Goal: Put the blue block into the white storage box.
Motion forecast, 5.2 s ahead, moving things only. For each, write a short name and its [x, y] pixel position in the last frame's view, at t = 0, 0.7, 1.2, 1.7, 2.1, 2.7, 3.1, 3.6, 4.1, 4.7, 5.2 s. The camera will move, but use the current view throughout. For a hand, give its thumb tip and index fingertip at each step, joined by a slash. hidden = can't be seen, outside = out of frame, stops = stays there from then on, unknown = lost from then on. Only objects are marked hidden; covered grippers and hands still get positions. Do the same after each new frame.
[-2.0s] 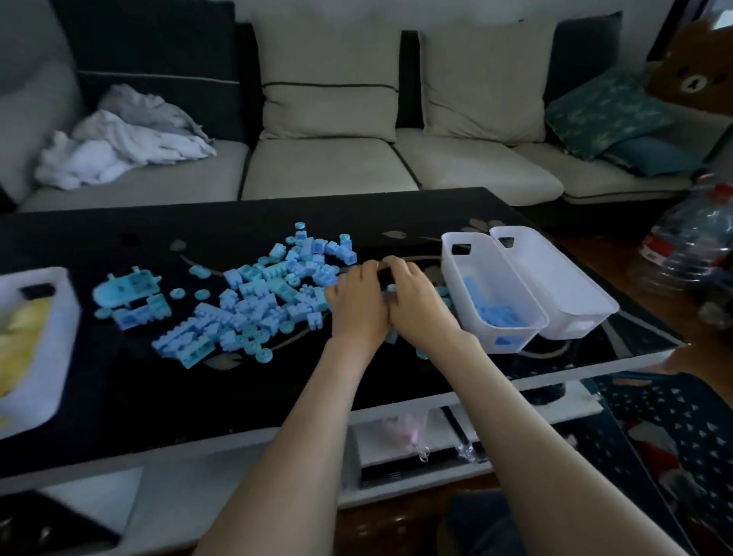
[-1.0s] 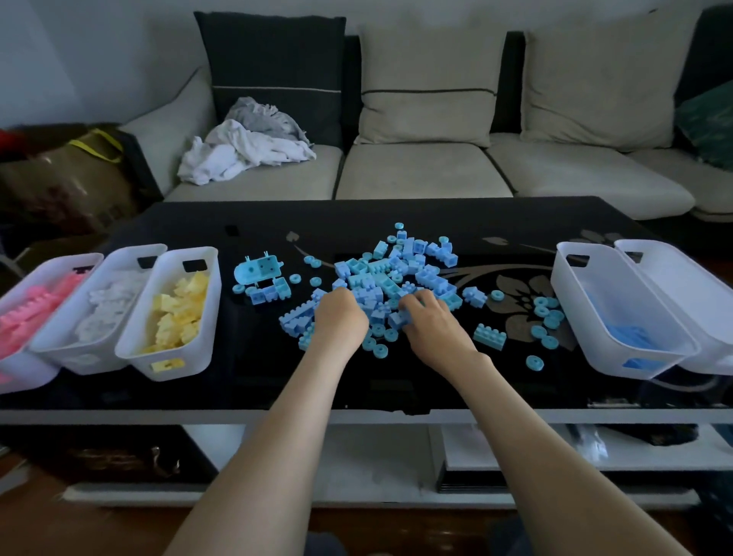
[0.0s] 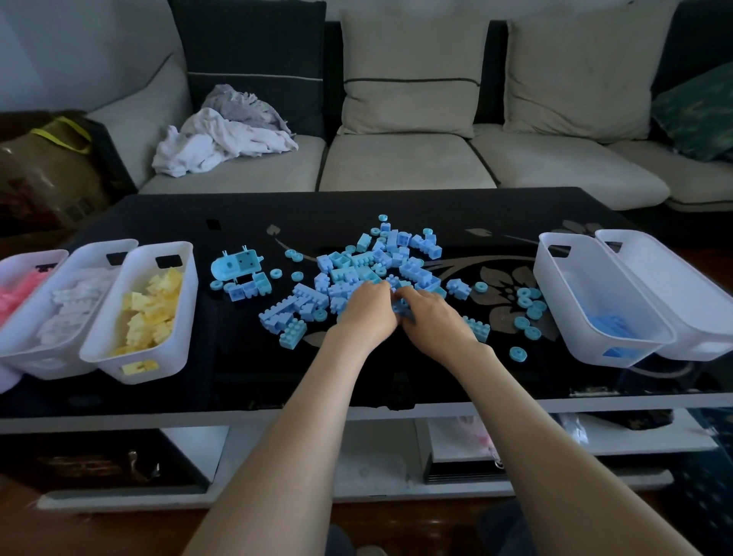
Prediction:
small handful of blue blocks: [384, 291] [408, 268] [583, 255] hidden hidden hidden hidden hidden hidden hidden hidden
small handful of blue blocks: hidden hidden hidden hidden [460, 289] [455, 294] [428, 277] [420, 287] [421, 284] [432, 286] [442, 287]
left hand: [395, 304]/[387, 292] [414, 281]/[409, 271] [589, 255]/[580, 245] [575, 266]/[561, 248] [413, 303]/[419, 262] [387, 300]/[406, 272] [396, 295]/[396, 262] [392, 293]/[395, 284] [397, 297]/[393, 283] [409, 299]/[419, 285] [420, 301]/[417, 292]
right hand: [405, 312]/[398, 297] [443, 291]/[435, 277] [628, 293]/[643, 259] [591, 274]/[585, 243] [479, 302]/[475, 261] [458, 298]/[450, 288] [429, 275]/[419, 273] [417, 284]/[413, 279] [412, 282]/[403, 273] [439, 284]/[431, 293] [428, 283]/[438, 292]

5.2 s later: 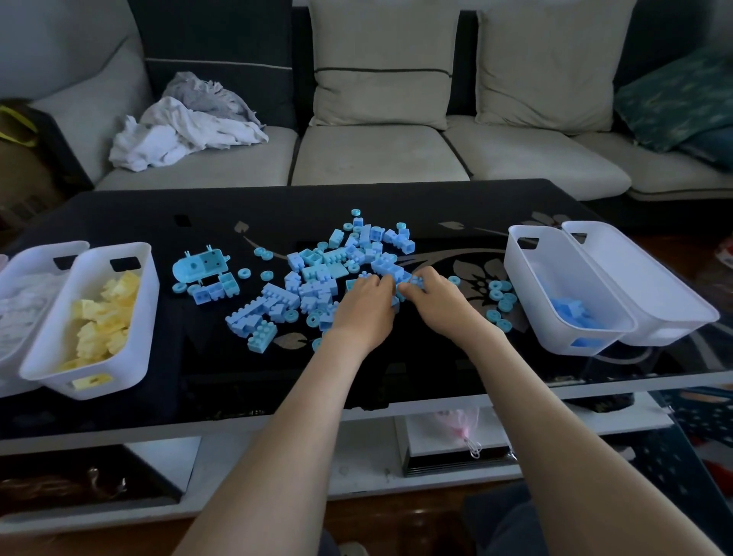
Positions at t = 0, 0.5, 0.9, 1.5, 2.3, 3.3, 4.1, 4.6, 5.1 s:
small handful of blue blocks: [395, 296] [416, 270] [523, 260] hidden hidden hidden hidden hidden hidden
small handful of blue blocks: [415, 283] [480, 260] [565, 293] hidden hidden hidden hidden hidden hidden
large bunch of blue blocks: hidden [250, 316] [250, 316] [250, 316] [250, 316] [250, 316] [242, 319] [235, 317] [232, 290]
left hand: [393, 298]/[390, 288] [400, 265]/[405, 269] [517, 255]/[524, 258] [566, 283]/[551, 244] [416, 291]/[415, 283] [252, 315]/[246, 292] [251, 321]/[235, 308] [238, 323]/[229, 305] [246, 303]/[228, 273]
right hand: [400, 279]/[410, 288] [459, 253]/[475, 255] [578, 297]/[591, 256] [594, 286]/[578, 255] [419, 312]/[417, 265] [278, 325]/[282, 300] [280, 303]/[279, 289] [261, 305]/[255, 300] [252, 277]/[250, 277]

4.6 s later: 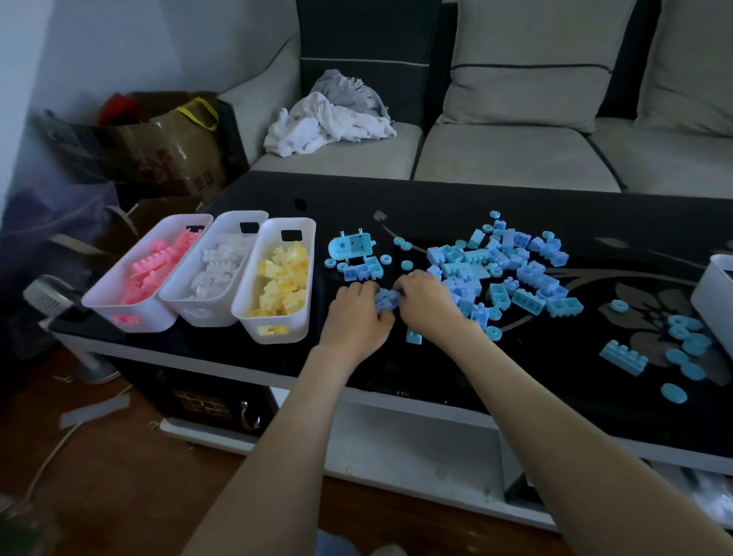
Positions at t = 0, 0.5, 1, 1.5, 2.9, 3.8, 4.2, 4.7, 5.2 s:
large bunch of blue blocks: [387, 299] [394, 273] [576, 263] outside outside hidden hidden hidden hidden
long blue brick: hidden hidden hidden [550, 280] [550, 280] [536, 284] [530, 286] [551, 284] [548, 282]
left hand: [385, 305]/[375, 286] [397, 287]/[382, 257] [591, 262]/[565, 242] outside outside [548, 295]/[546, 274] [422, 309]/[451, 287] [425, 293]/[424, 273] [434, 296]/[427, 271]
right hand: [404, 292]/[396, 286] [406, 264]/[402, 263] [589, 253]/[572, 253] outside outside [569, 299]/[560, 263] [530, 295]/[529, 284] [545, 303]/[557, 286] [541, 301]/[549, 278]

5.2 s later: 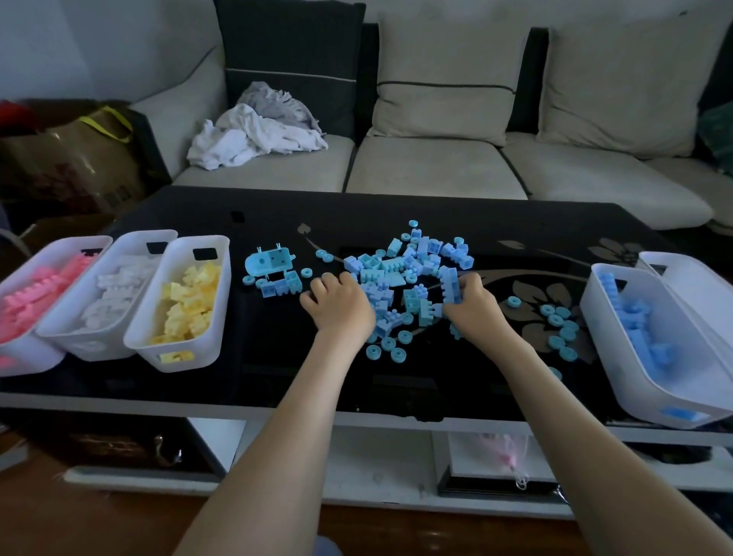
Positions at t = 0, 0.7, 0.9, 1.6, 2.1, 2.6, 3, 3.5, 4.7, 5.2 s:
long blue block: hidden [503, 271] [583, 280] [665, 296] hidden hidden hidden hidden hidden hidden
long blue brick: [450, 285] [533, 248] [632, 252] hidden hidden hidden hidden hidden hidden hidden
few small blue blocks: hidden hidden hidden hidden hidden hidden hidden hidden [369, 312] [378, 298]
few small blue blocks: hidden hidden hidden hidden hidden hidden hidden hidden [383, 317] [403, 315]
left hand: [351, 306]/[344, 282] [529, 264]/[524, 271] [618, 283]/[605, 281] [681, 302]/[664, 288] [677, 356]/[712, 321] [624, 323]/[628, 302] [614, 321]/[595, 304] [612, 299]/[591, 316] [358, 309]/[375, 294] [369, 306]/[378, 292]
right hand: [445, 303]/[453, 281] [522, 262]/[522, 256] [620, 266]/[610, 268] [695, 306]/[685, 314] outside [676, 327]/[644, 299] [643, 324]/[623, 322] [626, 312]/[613, 285] [374, 322]/[371, 301] [412, 315]/[398, 296]

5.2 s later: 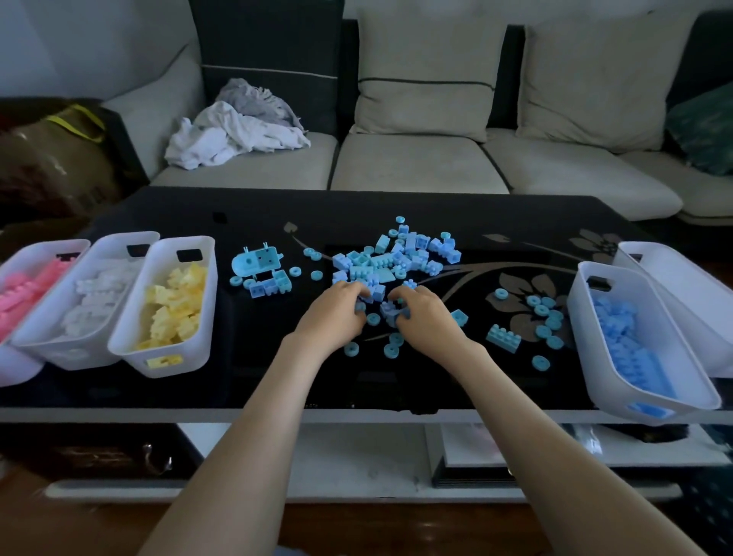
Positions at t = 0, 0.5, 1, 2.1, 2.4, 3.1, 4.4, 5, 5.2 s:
few small blue blocks: [369, 295] [367, 291] [404, 294] [623, 305] hidden hidden hidden hidden hidden
few small blue blocks: [394, 311] [409, 294] [444, 313] [644, 307] hidden hidden hidden hidden hidden
cluster of blue blocks: hidden hidden hidden hidden hidden [349, 282] [376, 289] [401, 258] [502, 256]
left hand: [360, 303]/[369, 289] [356, 291]/[360, 277] [398, 301]/[385, 300] [640, 318]/[623, 296] [640, 319]/[625, 290] [400, 279]/[406, 264] [368, 286]/[360, 283] [399, 257]/[395, 245] [500, 251]/[497, 242]
right hand: [403, 310]/[389, 292] [414, 291]/[406, 286] [434, 303]/[426, 303] [642, 307]/[635, 288] [656, 302]/[636, 283] [494, 288]/[464, 269] [377, 295]/[369, 285] [415, 266]/[411, 253] [517, 270]/[510, 252]

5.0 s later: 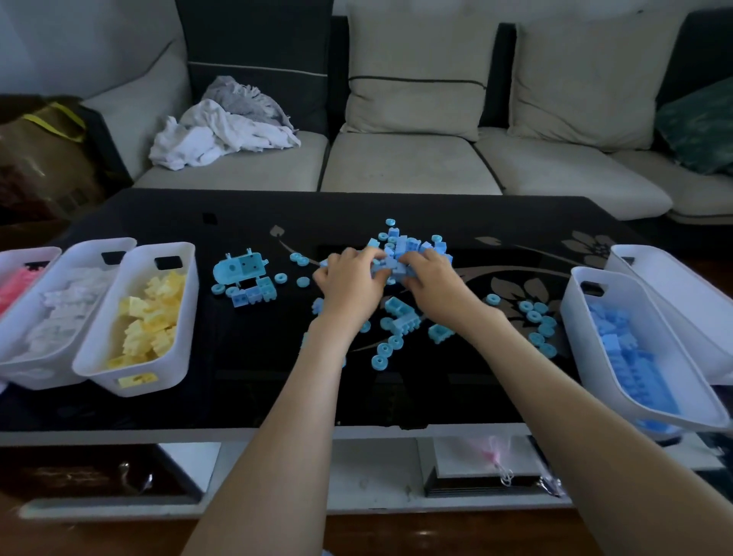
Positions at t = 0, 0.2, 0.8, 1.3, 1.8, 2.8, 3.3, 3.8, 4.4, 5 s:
cluster of blue blocks: [389, 265] [494, 263] [638, 309] hidden hidden hidden hidden hidden hidden hidden
small blue block: hidden [322, 306] [322, 306] [322, 306] [322, 306] [320, 306] [328, 286] hidden hidden hidden
small blue brick: hidden hidden hidden hidden hidden [403, 276] [417, 279] [512, 265] hidden hidden
left hand: [388, 263]/[383, 251] [491, 257]/[488, 248] [631, 307]/[629, 276] [417, 275]/[427, 255] [364, 280]/[367, 270] [311, 288]/[307, 284] [321, 297]/[321, 297] [473, 277]/[471, 272] [627, 321]/[635, 295] [337, 288]/[343, 259]
right hand: [405, 273]/[400, 259] [509, 276]/[502, 258] [640, 321]/[631, 272] [482, 267]/[475, 249] [423, 283]/[409, 275] [394, 292]/[400, 290] [419, 286]/[416, 260] [508, 273]/[507, 264] [626, 297]/[612, 268] [410, 285]/[406, 253]

